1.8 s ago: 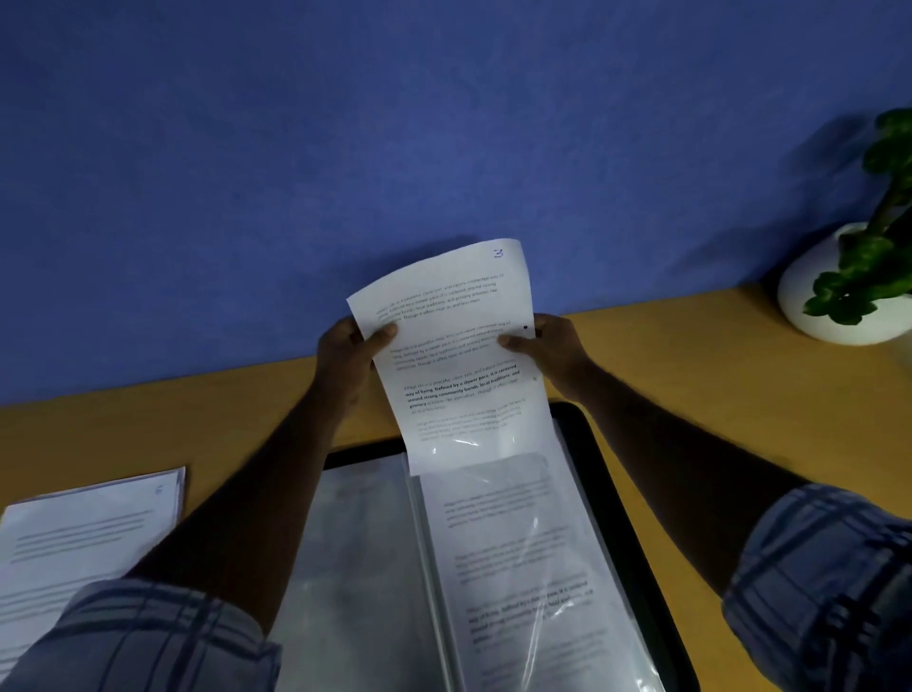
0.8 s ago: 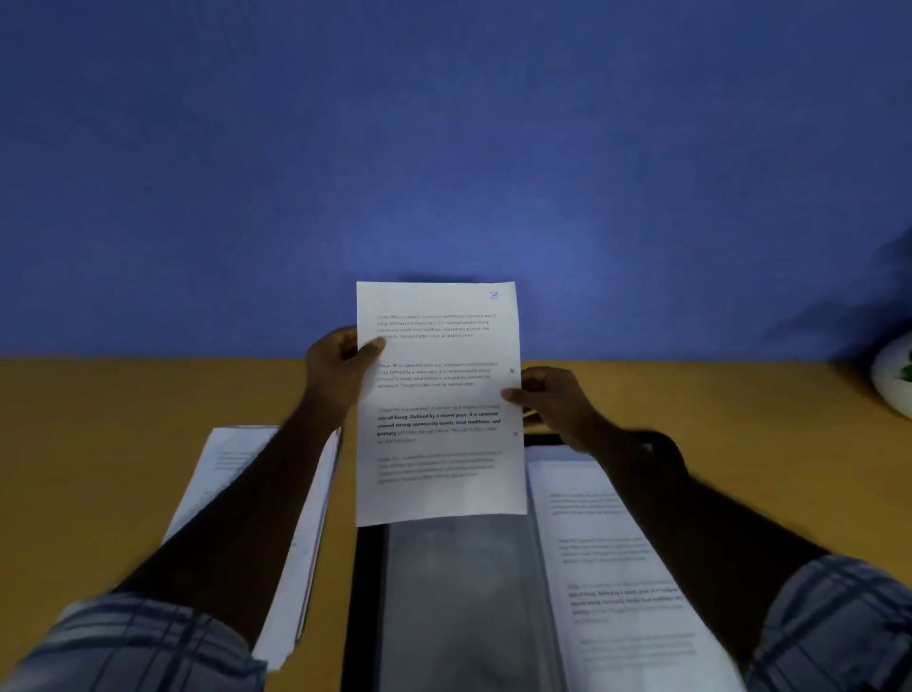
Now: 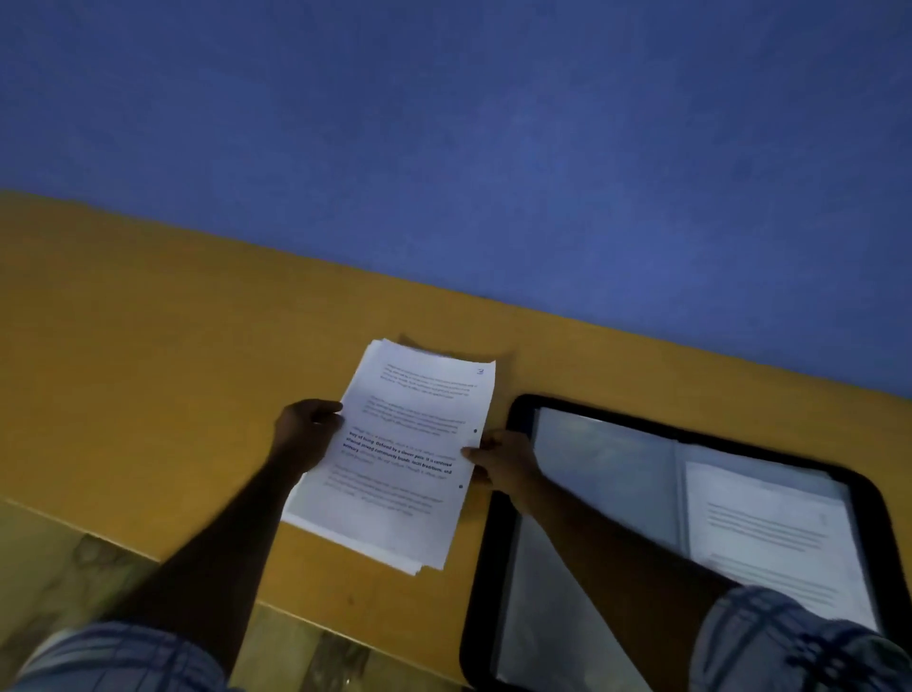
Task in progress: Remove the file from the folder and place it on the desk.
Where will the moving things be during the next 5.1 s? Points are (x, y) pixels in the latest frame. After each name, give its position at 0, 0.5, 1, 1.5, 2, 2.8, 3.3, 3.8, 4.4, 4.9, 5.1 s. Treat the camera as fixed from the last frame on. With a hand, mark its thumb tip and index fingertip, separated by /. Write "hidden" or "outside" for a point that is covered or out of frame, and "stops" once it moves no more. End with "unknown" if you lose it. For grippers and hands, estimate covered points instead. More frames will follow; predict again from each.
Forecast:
printed paper sheet: (402, 448) (390, 449) (388, 429) stops
printed paper sheet: (777, 556) (777, 556) (777, 556) (777, 556) (777, 556) (777, 556) (777, 556) (777, 556) (838, 633) (847, 631) (840, 631)
clear plastic sleeve: (777, 549) (777, 549) (777, 549) (777, 549) (772, 616) (620, 559) (592, 559) (599, 553) stops
clear plastic sleeve: hidden hidden hidden hidden hidden (825, 629) (825, 629) (825, 629) (844, 626) (842, 623) (834, 623)
left hand: (338, 421)/(339, 410) (323, 420)/(323, 413) (409, 434)/(400, 411) (578, 478)/(565, 449) (642, 548)/(626, 489) (591, 425)/(594, 464) (580, 452)/(567, 454) (598, 468)/(591, 427) (718, 497)/(713, 461) (764, 474)/(758, 472) (759, 467)/(762, 470)
right hand: (462, 452)/(465, 448) (457, 452)/(471, 442) (565, 458)/(567, 448) (726, 550)/(772, 540) (779, 592)/(823, 591) (614, 545)/(617, 580) (638, 529)/(634, 525) (798, 539)/(834, 535) (861, 553)/(878, 578) (875, 546)/(872, 536) (866, 542)/(881, 532)

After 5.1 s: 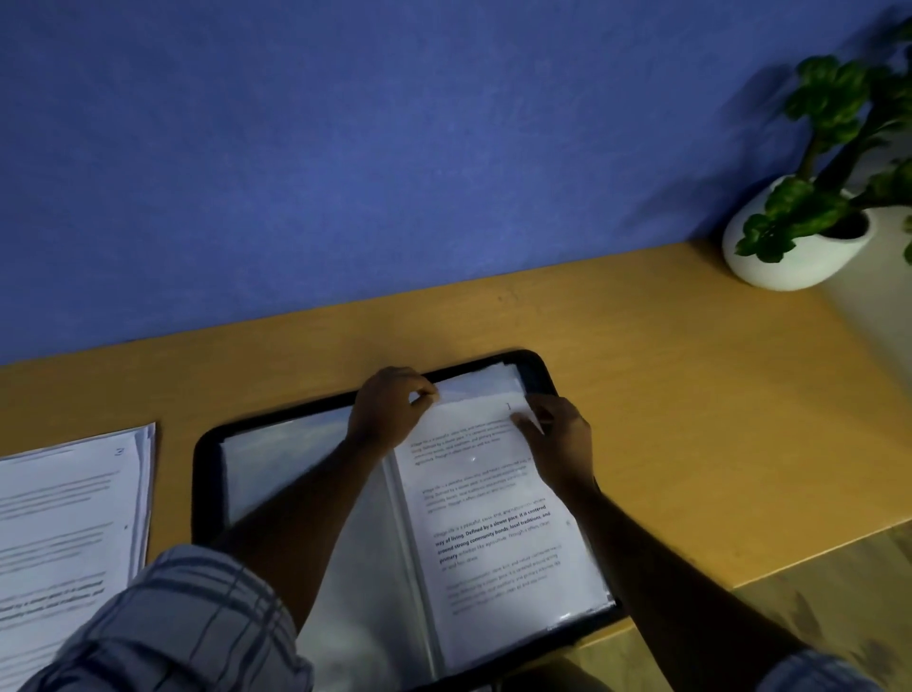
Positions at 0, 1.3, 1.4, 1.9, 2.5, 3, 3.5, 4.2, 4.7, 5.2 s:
printed paper sheet: (494, 514) (489, 513) (490, 514) (491, 512) (458, 419) (444, 385) (432, 328) (385, 293) (237, 434) (69, 560)
clear plastic sleeve: (494, 507) (490, 508) (490, 509) (491, 510) (491, 501) (477, 490) stops
left hand: (431, 394)/(435, 394) (423, 386)/(442, 396) (434, 389)/(443, 392) (462, 409)/(451, 403) (427, 327)/(416, 327) (397, 337)/(358, 324) (373, 304)/(370, 309) (306, 276)/(303, 272) (151, 394)/(165, 401) outside
right hand: (515, 416)/(526, 400) (498, 401)/(504, 411) (498, 401)/(506, 415) (497, 409)/(503, 407) (465, 341)/(487, 328) (464, 289)/(470, 304) (465, 318)/(470, 309) (436, 290)/(438, 276) (305, 404)/(292, 395) (144, 512)/(147, 509)

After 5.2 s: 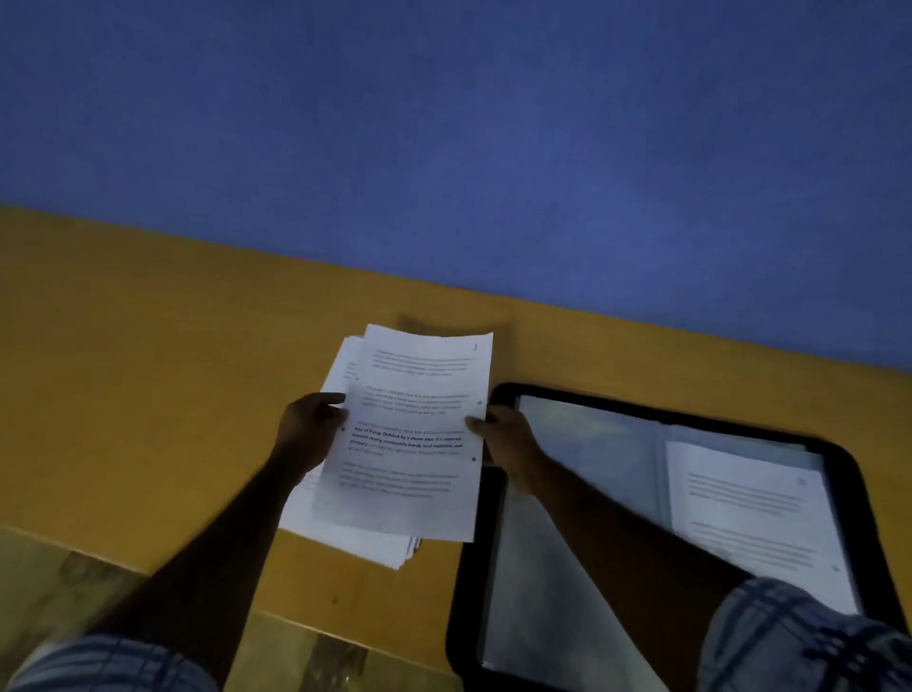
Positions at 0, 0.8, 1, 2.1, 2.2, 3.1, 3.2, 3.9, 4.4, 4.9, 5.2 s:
printed paper sheet: (410, 432) (381, 422) stops
printed paper sheet: (755, 542) (755, 542) (755, 542) (755, 542) (755, 542) (755, 542) (755, 542) (755, 542) (785, 603) (826, 597) (826, 593)
clear plastic sleeve: (755, 535) (755, 535) (755, 535) (729, 582) (729, 576) (568, 544) (561, 544) stops
clear plastic sleeve: hidden hidden hidden hidden hidden (784, 590) (784, 590) (784, 590) (792, 597) (834, 591) (832, 588)
left hand: (340, 417)/(342, 401) (339, 423)/(323, 403) (417, 428)/(406, 405) (680, 477)/(687, 446) (709, 469)/(700, 435) (587, 452)/(572, 455) (548, 451)/(548, 458) (612, 429)/(605, 414) (688, 441)/(685, 424) (743, 452)/(739, 433) (748, 442)/(747, 443)
right hand: (467, 424)/(465, 423) (465, 443)/(474, 437) (535, 457)/(540, 444) (783, 549)/(790, 543) (783, 541)/(796, 529) (613, 512)/(635, 456) (612, 525)/(647, 477) (776, 507)/(831, 490) (783, 528)/(785, 513) (834, 502)/(858, 488) (844, 505)/(851, 496)

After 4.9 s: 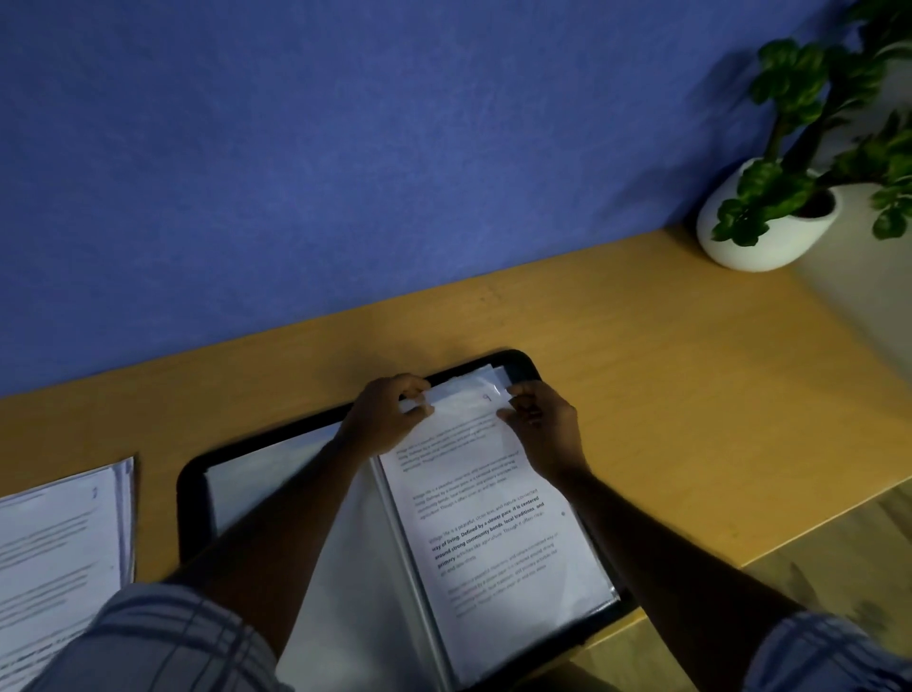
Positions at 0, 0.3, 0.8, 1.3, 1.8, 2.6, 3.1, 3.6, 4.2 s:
printed paper sheet: (492, 521) (492, 516) (494, 514) (488, 517) (471, 477) (430, 375) (382, 304) (272, 332) (67, 571)
clear plastic sleeve: (492, 514) (492, 511) (494, 508) (488, 513) (491, 512) (474, 495) stops
left hand: (429, 407)/(426, 388) (428, 397)/(428, 397) (430, 413)/(429, 410) (454, 398)/(454, 402) (437, 374)/(430, 378) (380, 279)/(360, 255) (336, 319)/(339, 308) (213, 335)/(220, 317) outside
right hand: (501, 414)/(509, 394) (511, 410)/(513, 399) (513, 412)/(513, 400) (513, 411)/(514, 399) (493, 428)/(513, 397) (446, 302)/(447, 308) (421, 242)/(416, 237) (349, 298)/(349, 282) (176, 484)/(180, 494)

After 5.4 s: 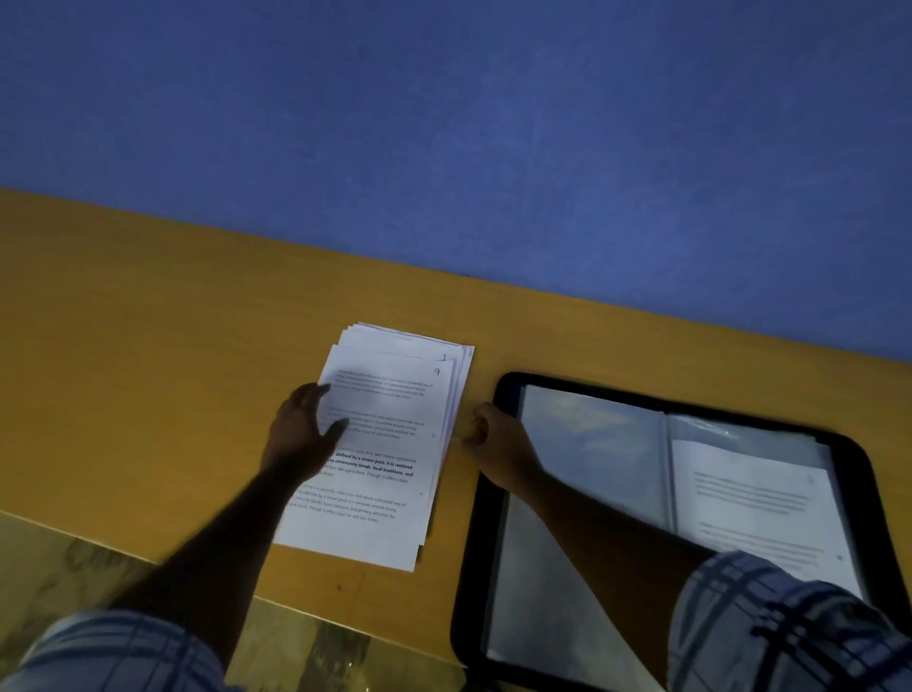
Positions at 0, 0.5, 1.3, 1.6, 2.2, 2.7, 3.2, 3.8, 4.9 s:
printed paper sheet: (758, 528) (758, 528) (758, 528) (758, 528) (758, 528) (758, 528) (758, 528) (782, 601) (813, 588)
clear plastic sleeve: (758, 521) (758, 521) (737, 564) (679, 551) (576, 536) (563, 525) stops
clear plastic sleeve: hidden hidden hidden hidden (794, 592) (794, 592) (794, 592) (809, 594) (836, 583)
left hand: (346, 422)/(326, 391) (503, 446)/(487, 405) (683, 507)/(666, 477) (658, 456)/(652, 465) (573, 445)/(567, 484) (532, 467)/(503, 435) (684, 547)/(674, 495) (691, 584)/(686, 529) (733, 424)/(733, 424)
right hand: (466, 439)/(470, 430) (620, 497)/(636, 477) (770, 597)/(767, 591) (673, 586)/(662, 539) (658, 506)/(643, 522) (761, 589)/(849, 599) (786, 585)/(826, 582) (855, 583)/(863, 587) (867, 540)/(877, 548)

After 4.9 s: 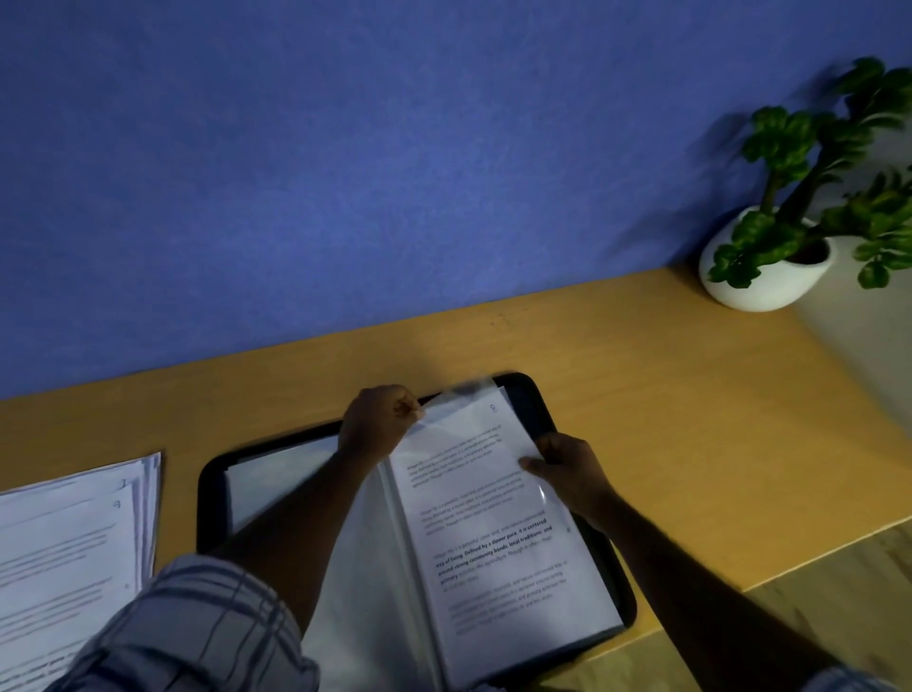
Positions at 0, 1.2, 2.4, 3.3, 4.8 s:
printed paper sheet: (496, 528) (491, 534) (470, 468) (423, 357) (228, 509)
left hand: (416, 413)/(416, 413) (430, 420)/(438, 416) (435, 371)/(427, 370) (381, 346)/(383, 342) (162, 515)/(171, 511)
right hand: (523, 463)/(533, 464) (530, 470)/(540, 472) (488, 416)/(505, 406) (442, 289)/(445, 297) (325, 499)/(324, 495)

